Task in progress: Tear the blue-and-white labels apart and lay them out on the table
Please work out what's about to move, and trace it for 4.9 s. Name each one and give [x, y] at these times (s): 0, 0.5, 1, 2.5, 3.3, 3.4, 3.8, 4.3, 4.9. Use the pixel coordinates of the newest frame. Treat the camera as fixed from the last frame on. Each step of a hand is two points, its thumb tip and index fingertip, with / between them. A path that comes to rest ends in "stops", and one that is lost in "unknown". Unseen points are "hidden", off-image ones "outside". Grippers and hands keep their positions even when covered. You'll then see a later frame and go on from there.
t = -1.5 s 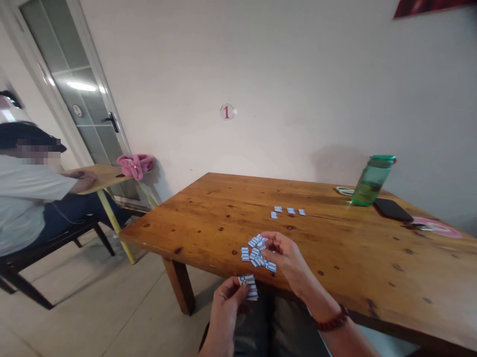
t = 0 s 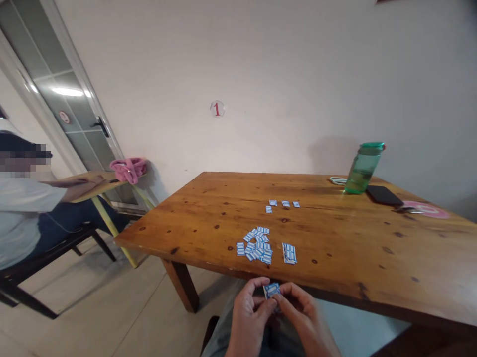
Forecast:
small stack of blue-and-white labels: [271, 292] [286, 287] [291, 260] [292, 262] [289, 275] [289, 276] [289, 281] [283, 293] [282, 286]
left hand: [282, 296]/[271, 284] [282, 287]/[287, 291] [279, 279]/[277, 254] [293, 299]/[283, 262] [288, 271]/[286, 278] [289, 272]/[287, 277] [291, 278]/[287, 284] [292, 300]/[290, 298] [283, 281]/[276, 282]
right hand: [274, 292]/[275, 302] [288, 289]/[288, 295] [298, 260]/[295, 266] [299, 263]/[296, 266] [301, 262]/[291, 274] [302, 261]/[293, 276] [291, 277]/[294, 286] [289, 294]/[291, 302] [288, 281]/[294, 293]

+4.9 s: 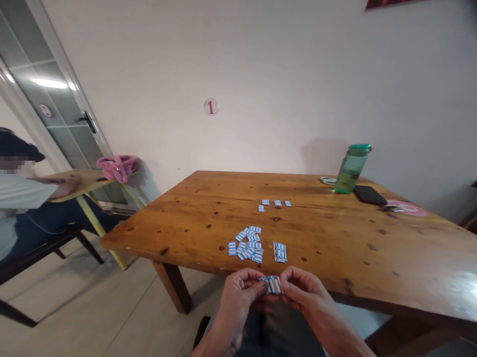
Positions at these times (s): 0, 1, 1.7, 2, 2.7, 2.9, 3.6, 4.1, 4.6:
left hand: [273, 280]/[266, 281] [268, 283]/[263, 280] [271, 289]/[267, 289] [267, 287]/[263, 288] [263, 284]/[260, 285] stops
right hand: [278, 280]/[283, 291] [282, 283]/[276, 285] [280, 286]/[280, 298] [276, 286]/[276, 296] [274, 282]/[272, 292] [275, 280]/[275, 289] [279, 283]/[271, 285] [274, 278]/[268, 286] [272, 282]/[276, 296]

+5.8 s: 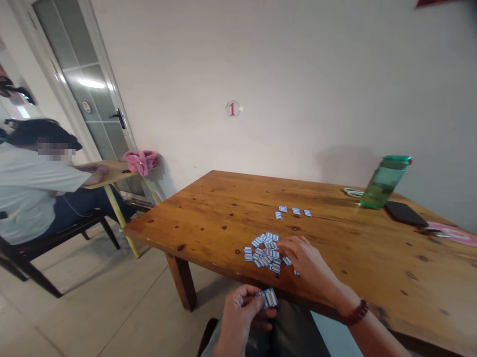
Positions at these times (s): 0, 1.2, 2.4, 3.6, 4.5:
small stack of blue-and-white labels: [269, 298] [270, 303] [272, 286] [298, 275] [300, 275]
left hand: [268, 292]/[261, 297] [270, 297]/[262, 299] [276, 286]/[270, 282] [285, 294]/[285, 267] [291, 302]/[296, 264]
right hand: [288, 249]/[276, 249] [253, 241]/[254, 238] [283, 281]/[282, 284] [306, 277]/[302, 281] [308, 278]/[301, 279]

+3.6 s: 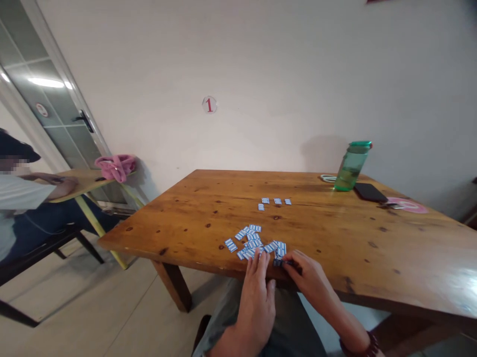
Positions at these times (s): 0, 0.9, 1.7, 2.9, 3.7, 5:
left hand: [267, 281]/[266, 255] [272, 287]/[275, 251] [269, 286]/[268, 253] [272, 289]/[269, 256] [285, 274]/[281, 273] [278, 259]/[278, 262]

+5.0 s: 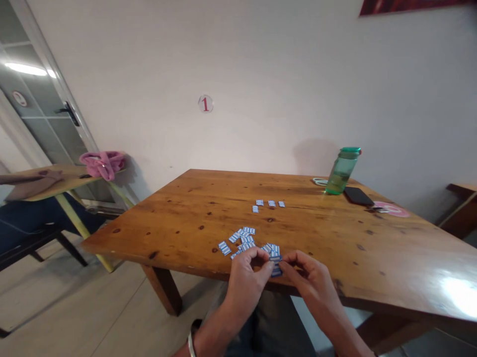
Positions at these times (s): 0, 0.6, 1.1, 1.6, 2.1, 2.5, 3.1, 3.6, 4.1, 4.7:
small stack of blue-and-white labels: [276, 266] [277, 224] [267, 211] [266, 213] [265, 213] [265, 212] stops
left hand: [272, 264]/[272, 266] [256, 228]/[257, 222] [240, 202]/[241, 200] [233, 203]/[234, 203] [234, 204]/[235, 205] [233, 205]/[234, 206] [231, 204]/[234, 205] [236, 251]/[235, 223] [248, 261]/[253, 240] [256, 205]/[259, 200]
right hand: [277, 262]/[279, 270] [278, 223]/[282, 230] [266, 206]/[266, 206] [266, 209]/[268, 209] [270, 212]/[268, 214] [270, 211]/[268, 214] [271, 210]/[269, 212] [267, 213]/[268, 215] [262, 217]/[262, 222] [264, 232]/[259, 231]

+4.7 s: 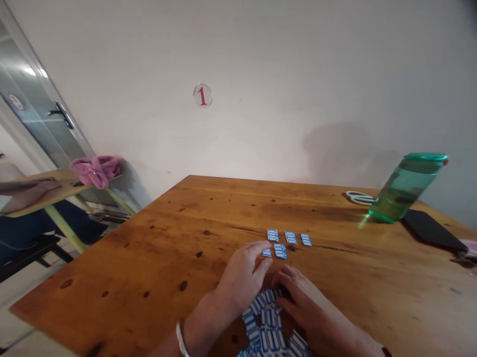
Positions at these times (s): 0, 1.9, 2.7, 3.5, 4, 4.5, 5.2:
blue-and-white label piece: hidden [291, 268] [294, 263] [290, 265] [293, 265] [284, 275] [283, 274]
blue-and-white label piece: [271, 296] [271, 277] [282, 261] [279, 268] [266, 257] [275, 264] [282, 269]
left hand: [269, 259]/[274, 246] [268, 283]/[275, 265] [289, 277]/[293, 266] [289, 277]/[279, 274] [271, 255]/[270, 257] [283, 268]/[277, 271] [284, 270]/[291, 273]
right hand: [282, 297]/[273, 295] [290, 268]/[287, 272] [292, 265]/[295, 271] [290, 266]/[290, 274] [289, 265]/[281, 266] [283, 271]/[286, 280] [282, 271]/[291, 285]

